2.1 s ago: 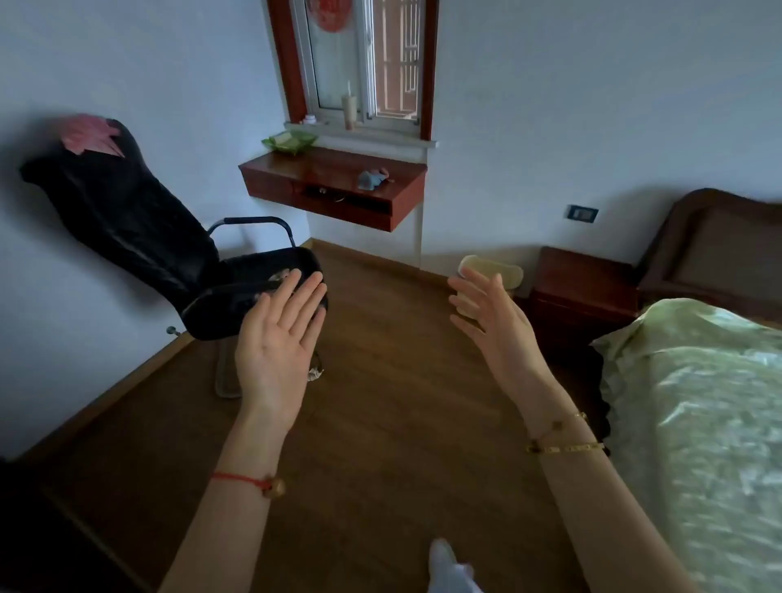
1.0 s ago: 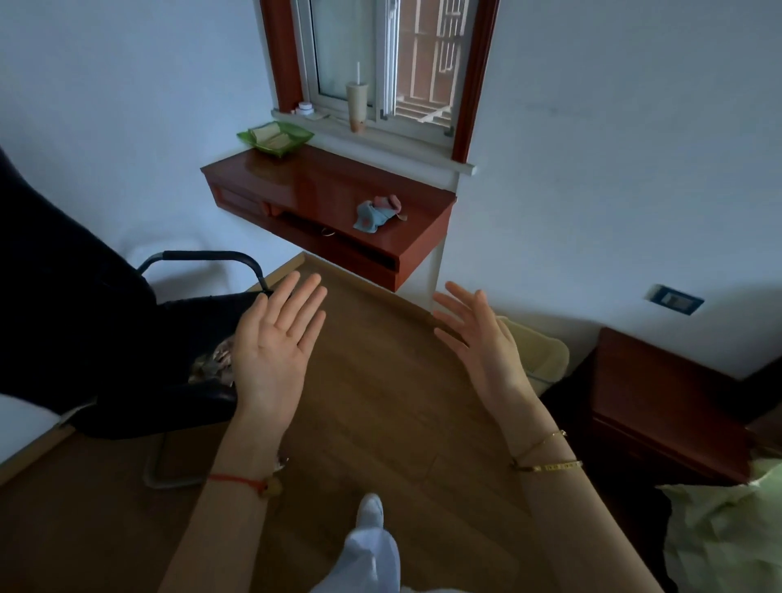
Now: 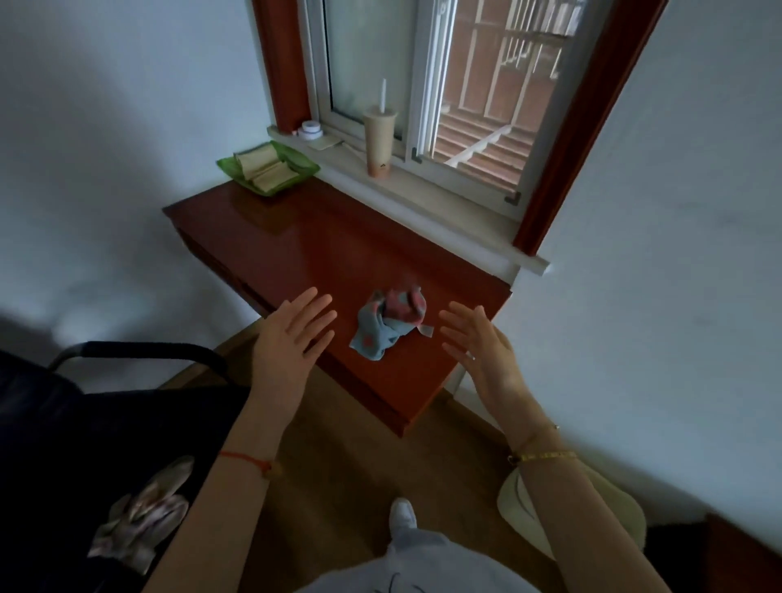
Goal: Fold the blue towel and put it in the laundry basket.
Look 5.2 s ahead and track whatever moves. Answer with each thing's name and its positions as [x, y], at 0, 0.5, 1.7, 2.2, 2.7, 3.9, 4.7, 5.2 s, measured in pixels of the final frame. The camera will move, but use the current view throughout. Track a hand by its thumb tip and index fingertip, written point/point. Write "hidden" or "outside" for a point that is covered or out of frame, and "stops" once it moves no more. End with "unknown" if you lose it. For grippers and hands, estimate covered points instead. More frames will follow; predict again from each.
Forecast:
blue and pink polka-dot towel: [389, 322] [385, 319] [380, 265] [388, 224] [407, 201] [395, 294] [396, 311] [397, 314]
left hand: [288, 305]/[319, 291] [354, 307]/[351, 299] [349, 224]/[354, 219] [333, 152]/[339, 137] [322, 24]/[328, 7] [364, 287]/[367, 285] [354, 256]/[353, 249] [354, 259]/[352, 259]
right hand: [474, 306]/[448, 305] [409, 279]/[402, 278] [422, 233]/[423, 233] [459, 168]/[458, 162] [522, 59]/[525, 61] [442, 291]/[441, 291] [431, 254]/[426, 251] [435, 253]/[425, 253]

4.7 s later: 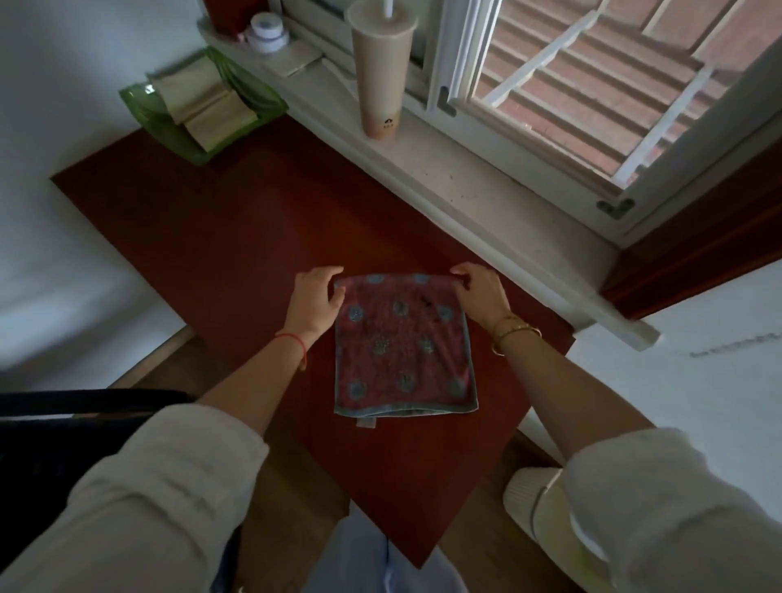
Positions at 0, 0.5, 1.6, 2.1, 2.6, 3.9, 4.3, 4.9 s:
blue and pink polka-dot towel: [403, 345] [404, 344] [402, 371] [389, 372] [392, 372] [402, 445] [407, 440] [404, 438]
left hand: [341, 286]/[339, 268] [341, 283]/[339, 279] [327, 412]/[338, 399] [346, 391]/[323, 381] [351, 382]/[346, 365] [374, 406]/[382, 384] [369, 473]/[386, 456] [383, 435]/[375, 423]
right hand: [460, 283]/[452, 272] [466, 279]/[451, 274] [475, 400]/[467, 395] [366, 338]/[363, 329] [369, 328]/[366, 322] [442, 392]/[442, 387] [451, 465]/[436, 450] [435, 428]/[435, 405]

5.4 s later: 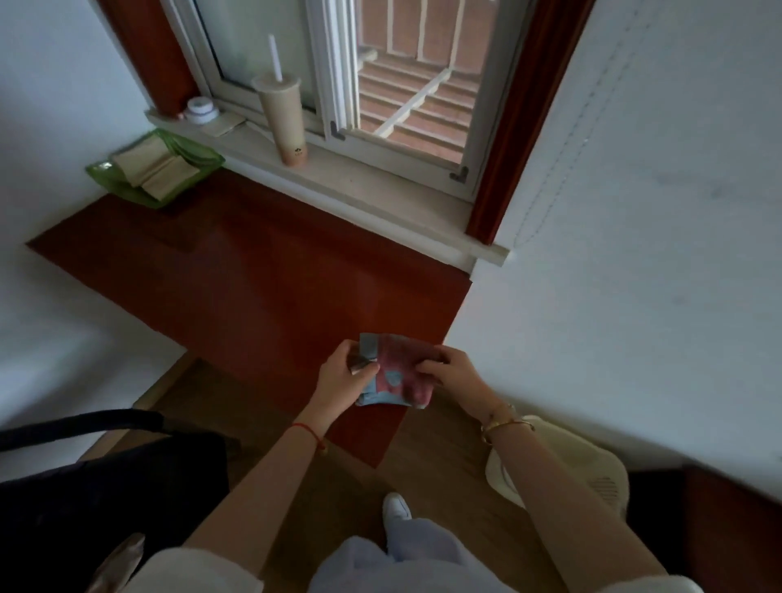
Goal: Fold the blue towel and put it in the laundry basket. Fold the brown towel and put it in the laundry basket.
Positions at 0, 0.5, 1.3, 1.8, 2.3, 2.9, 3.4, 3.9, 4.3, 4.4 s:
blue and pink polka-dot towel: [397, 370] [551, 470] [575, 463] [525, 464] [519, 476] [535, 482] [535, 482] hidden hidden hidden
left hand: [377, 364]/[368, 352] [532, 442]/[526, 429] [562, 462]/[560, 445] [526, 458]/[527, 460] [520, 453]/[512, 454] [565, 419]/[566, 416] [530, 499]/[520, 462] outside outside outside
right hand: [416, 366]/[418, 355] [589, 460]/[578, 453] [591, 462]/[594, 462] [536, 462]/[532, 460] [529, 473]/[527, 476] [607, 435]/[595, 434] [597, 431]/[572, 432] outside outside outside

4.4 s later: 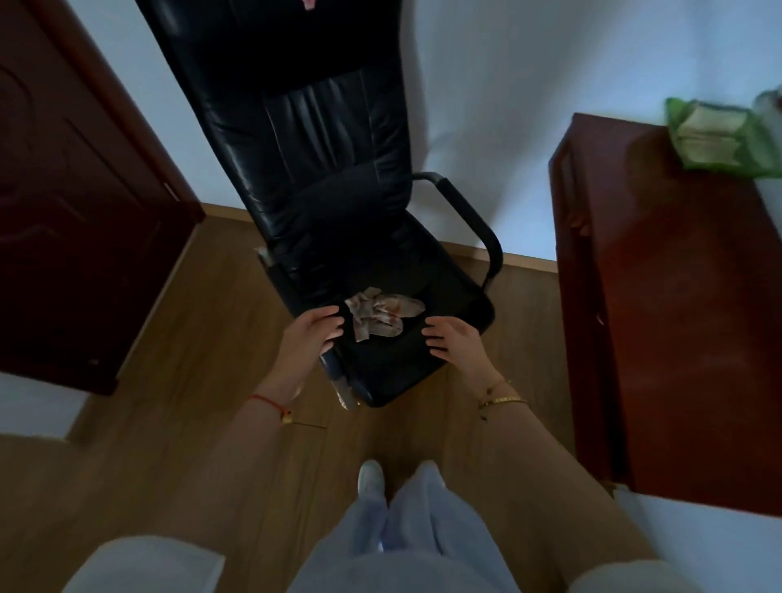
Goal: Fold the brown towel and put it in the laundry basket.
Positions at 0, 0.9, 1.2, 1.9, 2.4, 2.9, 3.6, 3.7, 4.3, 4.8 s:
brown plaid towel: [381, 313] [382, 308] [387, 302] [576, 242] outside outside outside outside outside outside
left hand: [337, 322]/[341, 312] [366, 321]/[354, 323] [357, 290]/[360, 280] [549, 157]/[562, 142] outside outside outside outside outside outside
right hand: [435, 321]/[424, 323] [399, 326]/[400, 323] [423, 293]/[414, 287] [632, 241]/[634, 234] outside outside outside outside outside outside

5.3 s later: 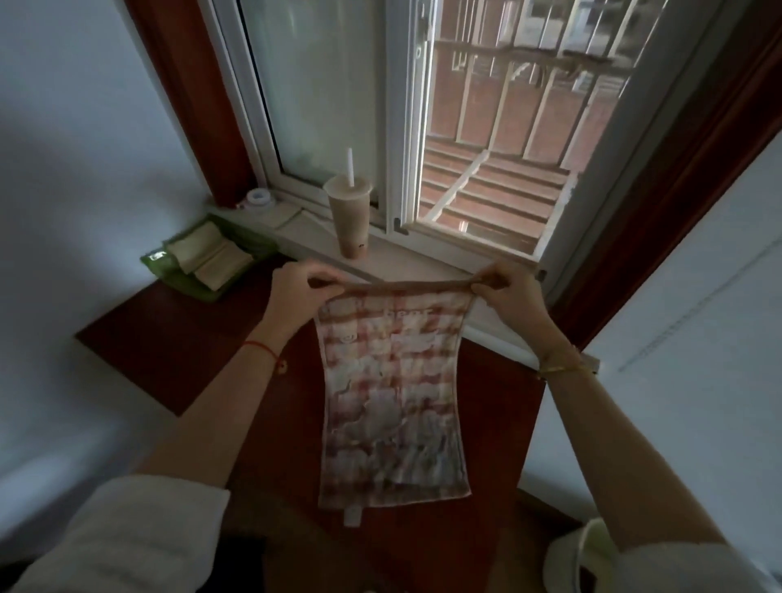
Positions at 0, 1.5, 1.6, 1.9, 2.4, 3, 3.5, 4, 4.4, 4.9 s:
brown plaid towel: [393, 394] [392, 441] [391, 442] [390, 441] [374, 382] [409, 452] [414, 464] [413, 474] [411, 480] [407, 480]
left hand: [344, 289]/[344, 282] [333, 479]/[316, 479] [332, 480]/[318, 481] [328, 477]/[320, 477] [313, 378]/[314, 365] [332, 390]/[344, 369] [359, 439]/[367, 433] [365, 516]/[375, 512] [360, 500]/[344, 506] [357, 502]/[346, 499]
right hand: [472, 288]/[473, 283] [354, 380]/[354, 371] [342, 382]/[343, 371] [331, 377]/[338, 378] [423, 322]/[417, 312] [504, 373]/[500, 367] [473, 415]/[466, 410] [482, 509]/[472, 503] [395, 429]/[392, 429] [359, 434]/[364, 434]

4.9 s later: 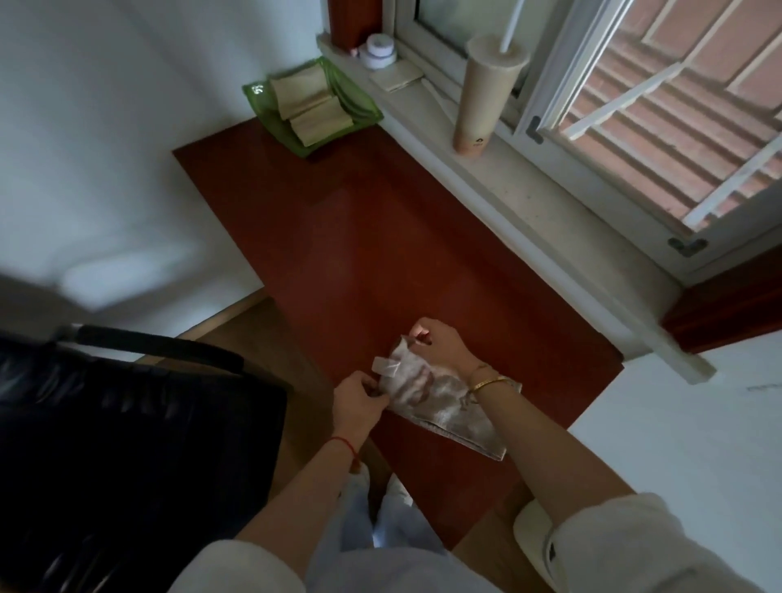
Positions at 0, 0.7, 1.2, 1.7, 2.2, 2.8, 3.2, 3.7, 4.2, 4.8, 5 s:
brown plaid towel: [440, 399] [490, 350] [477, 439] [457, 432] [455, 436] [526, 501] outside outside [610, 592] outside outside
left hand: [386, 397]/[377, 391] [440, 309]/[449, 290] [456, 364]/[470, 351] [414, 453]/[439, 432] [439, 406]/[422, 372] [492, 460]/[491, 441] outside outside [598, 573]/[597, 569] [606, 562]/[596, 554] [645, 579]/[642, 569]
right hand: [408, 339]/[413, 341] [531, 330]/[533, 301] [526, 385]/[528, 365] [487, 464]/[467, 430] [486, 417]/[491, 399] [557, 501]/[554, 490] outside outside [611, 580]/[612, 577] [613, 588]/[605, 587] outside

